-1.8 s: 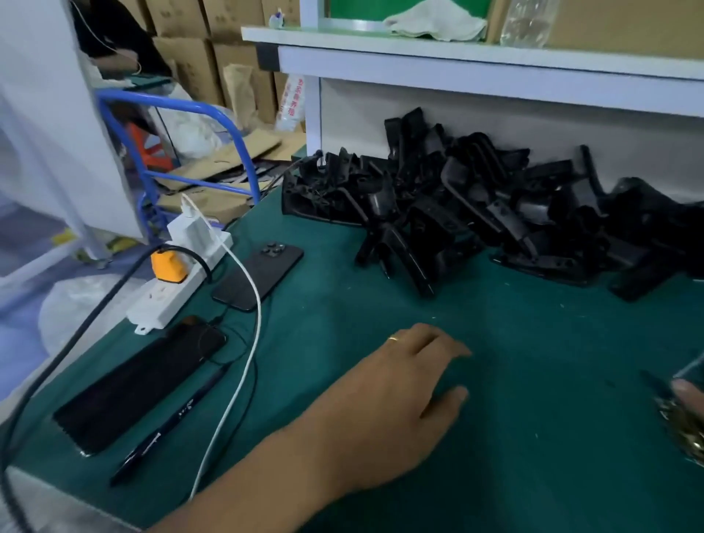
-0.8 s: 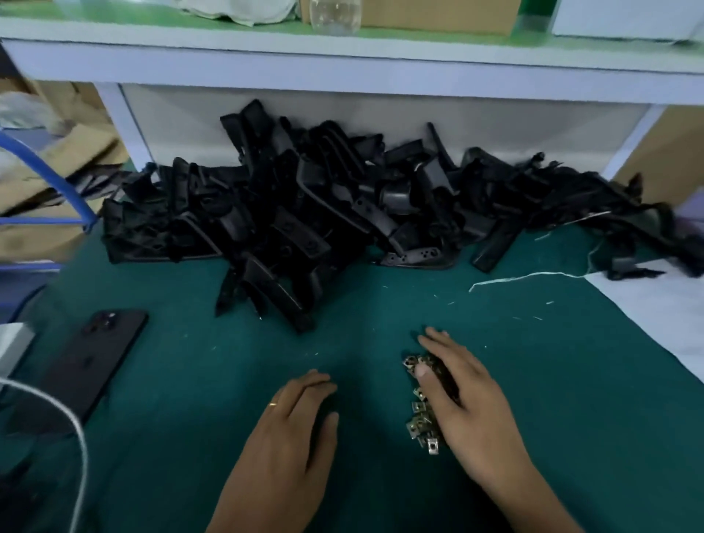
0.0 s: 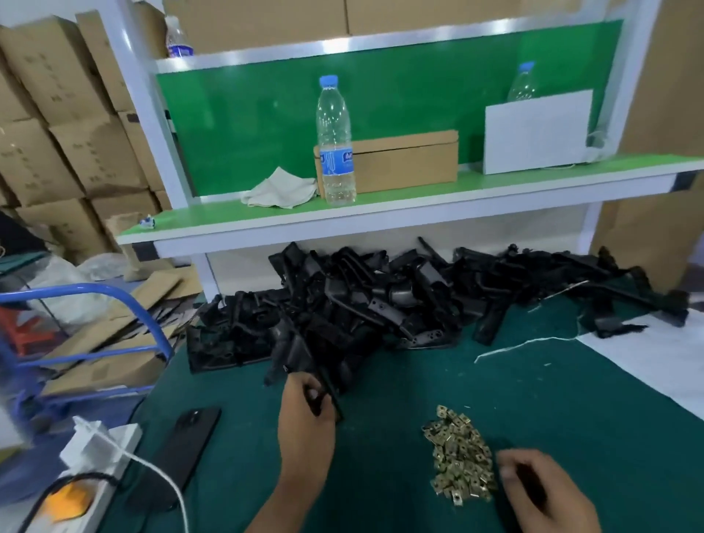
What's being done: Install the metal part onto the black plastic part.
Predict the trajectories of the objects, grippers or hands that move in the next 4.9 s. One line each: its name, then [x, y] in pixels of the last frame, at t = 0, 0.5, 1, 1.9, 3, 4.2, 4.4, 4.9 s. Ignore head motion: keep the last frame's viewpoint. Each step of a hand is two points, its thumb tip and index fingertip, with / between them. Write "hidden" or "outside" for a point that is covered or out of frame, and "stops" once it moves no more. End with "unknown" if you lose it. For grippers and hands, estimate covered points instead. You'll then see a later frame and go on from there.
black plastic bracket: [308, 368] [364, 481] outside outside [408, 522] [416, 528] [412, 530] [382, 489]
brass metal clip: hidden hidden [461, 499] outside [456, 496] [457, 501] [444, 497] [407, 452]
left hand: [325, 399]/[320, 388] outside outside outside outside/[403, 503] outside/[420, 520] outside/[418, 527] [371, 511]/[376, 474]
right hand: [500, 474]/[494, 463] [457, 513]/[456, 487] [461, 505]/[459, 497] outside [466, 503]/[455, 505] [462, 498]/[456, 529] [448, 489]/[449, 525] [476, 471]/[470, 463]

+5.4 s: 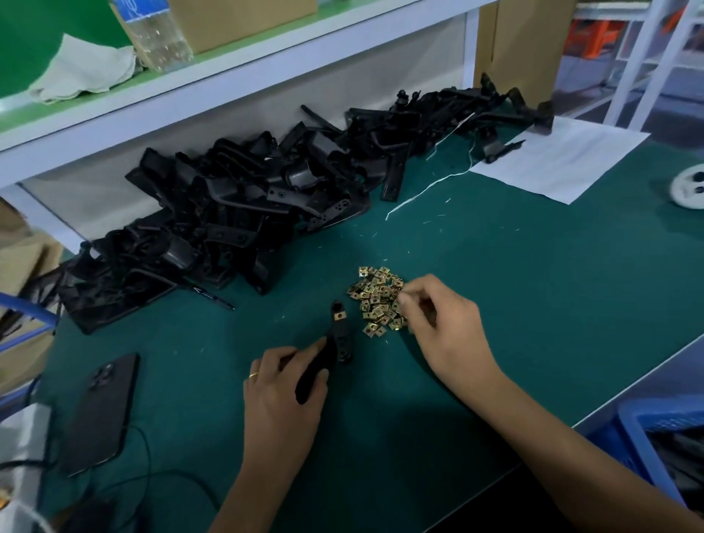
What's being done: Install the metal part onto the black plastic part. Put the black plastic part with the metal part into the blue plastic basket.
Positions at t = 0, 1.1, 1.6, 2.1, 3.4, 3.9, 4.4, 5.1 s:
black plastic bracket: [328, 352] [339, 356] [340, 352] [337, 347] hidden outside hidden hidden
black plastic bracket: [269, 198] [269, 198] [269, 198] [269, 198] [269, 198] [269, 198] [269, 198] [299, 177]
brass metal clip: [339, 315] [352, 322] [353, 323] [351, 324] hidden outside hidden hidden
brass metal clip: [401, 297] [369, 344] [361, 347] [351, 344] hidden hidden hidden hidden
left hand: [321, 374]/[318, 342] [325, 372]/[324, 345] [324, 371]/[331, 346] [324, 377]/[338, 352] unknown
right hand: [405, 297]/[405, 305] [375, 339]/[371, 347] [362, 341]/[364, 356] [351, 333]/[358, 357] unknown

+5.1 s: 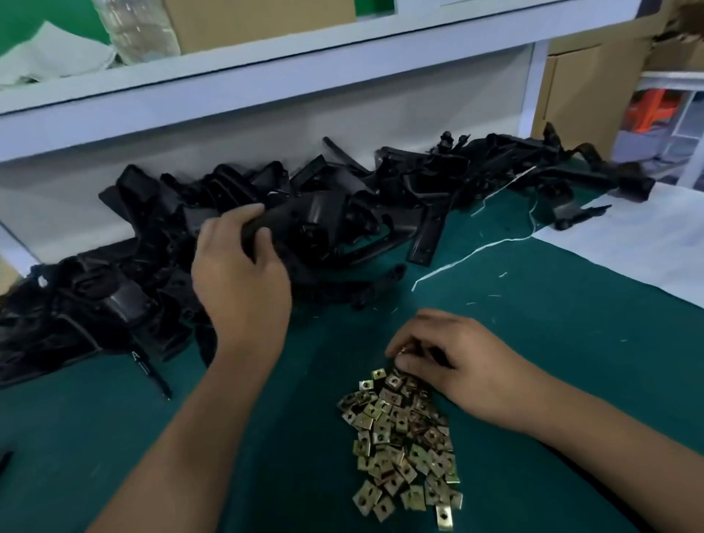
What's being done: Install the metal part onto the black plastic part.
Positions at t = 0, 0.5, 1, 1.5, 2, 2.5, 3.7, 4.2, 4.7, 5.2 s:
black plastic bracket: [295, 220] [386, 277] [406, 238] [415, 272] [416, 280] [409, 274] [399, 270] [401, 271] [395, 259] [400, 266]
brass metal clip: hidden hidden [480, 274] [482, 263] [466, 269] [465, 247] [438, 248] [443, 246] [436, 230] [445, 244]
brass metal clip: hidden hidden hidden hidden hidden hidden [419, 412] [431, 413] [464, 293] [454, 286]
left hand: [259, 229]/[257, 205] [363, 299]/[339, 284] [355, 278]/[359, 248] [378, 296]/[381, 264] [379, 299]/[386, 272] [372, 299]/[382, 271] [363, 289]/[369, 259] [364, 290]/[369, 262] [355, 287]/[357, 258] [361, 295]/[367, 265]
right hand: [397, 360]/[388, 356] [391, 349]/[395, 345] [476, 272]/[471, 261] [481, 265]/[467, 258] [472, 271]/[458, 267] [478, 258]/[447, 292] [411, 381]/[420, 372] [422, 391]/[423, 380] [454, 297]/[444, 288] [454, 290]/[442, 280]

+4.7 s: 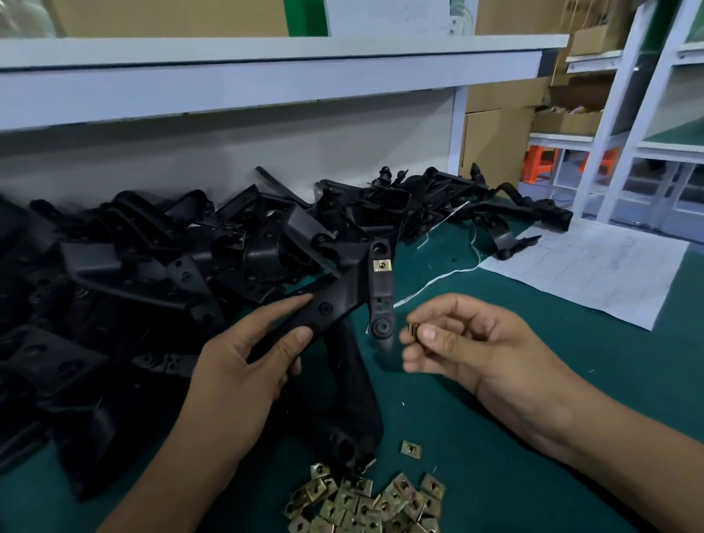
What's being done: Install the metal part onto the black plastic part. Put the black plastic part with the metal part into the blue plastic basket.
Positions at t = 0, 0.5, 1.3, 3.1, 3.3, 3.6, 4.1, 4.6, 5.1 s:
black plastic bracket: [343, 297] [348, 304] [366, 318] outside hidden hidden hidden hidden hidden
black plastic bracket: [350, 396] [350, 396] [350, 396] [350, 396] [344, 381] [336, 361] [333, 345] [314, 316] [352, 334]
brass metal clip: [382, 265] [391, 279] [412, 295] outside hidden hidden hidden hidden hidden
brass metal clip: [415, 330] [404, 323] [412, 347] outside hidden hidden hidden hidden hidden
brass metal clip: hidden hidden hidden hidden hidden hidden [357, 417] [391, 373] [424, 317]
left hand: [302, 334]/[302, 297] [309, 344]/[315, 306] [326, 356]/[337, 315] unknown
right hand: [423, 338]/[409, 328] [424, 330]/[407, 319] [428, 362]/[425, 352] unknown

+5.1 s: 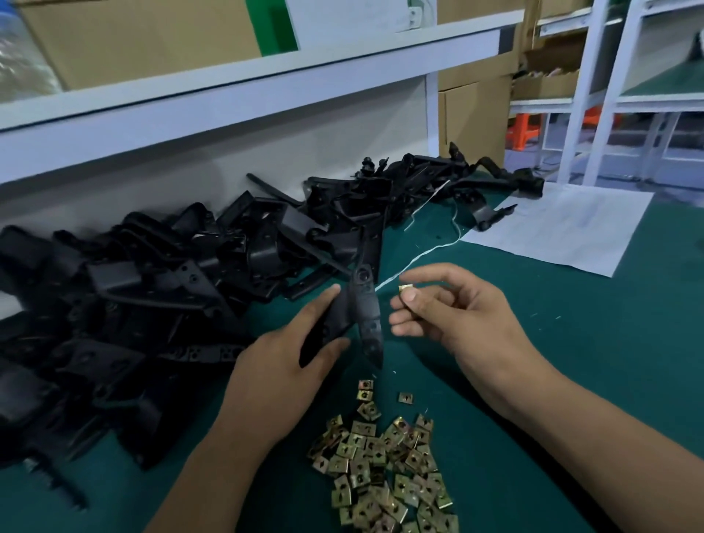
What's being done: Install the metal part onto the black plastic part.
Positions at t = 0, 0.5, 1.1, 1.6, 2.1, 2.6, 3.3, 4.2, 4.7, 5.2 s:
black plastic bracket: [347, 311] [356, 320] [360, 332] [355, 334] [355, 334] [356, 337] [321, 295] [333, 308] stops
brass metal clip: [406, 289] [394, 296] [398, 313] [398, 315] [394, 315] [396, 321] [341, 269] [359, 285] stops
brass metal clip: hidden hidden hidden hidden hidden hidden hidden [392, 344] [379, 316] [377, 325]
left hand: [346, 343]/[336, 283] [355, 355]/[349, 290] [362, 361]/[356, 302] [356, 362]/[350, 304] [356, 363]/[354, 302] [354, 367]/[356, 306] [325, 325]/[305, 278] [333, 333]/[317, 284] [337, 334]/[321, 280] [339, 336]/[323, 280]
right hand: [408, 295]/[402, 287] [405, 294]/[391, 302] [409, 312]/[405, 319] [407, 315]/[403, 320] [406, 318]/[392, 320] [409, 331]/[386, 323] [359, 395]/[351, 385] [394, 341]/[401, 339] [389, 321]/[381, 316] [386, 329]/[381, 323]

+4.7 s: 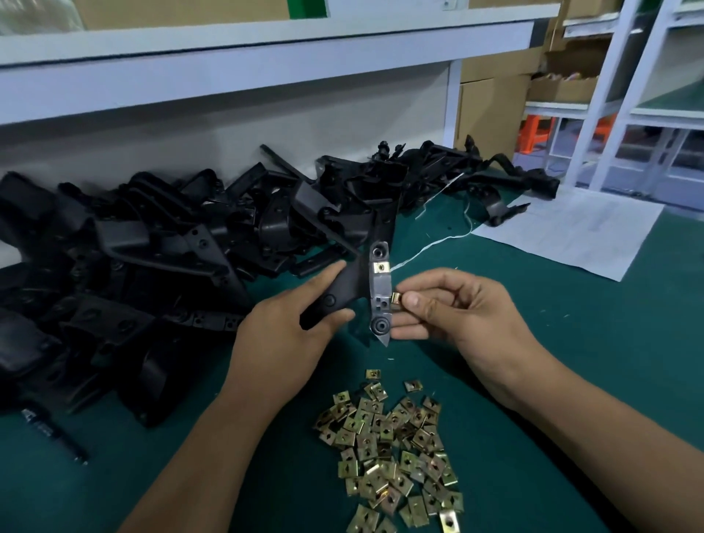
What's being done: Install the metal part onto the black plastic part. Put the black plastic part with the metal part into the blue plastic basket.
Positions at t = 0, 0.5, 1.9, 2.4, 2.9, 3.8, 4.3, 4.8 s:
black plastic bracket: [200, 320] [200, 320] hidden hidden [239, 270] [344, 299] [360, 301] [365, 304]
brass metal clip: hidden hidden hidden hidden hidden [370, 379] [421, 289] [415, 289]

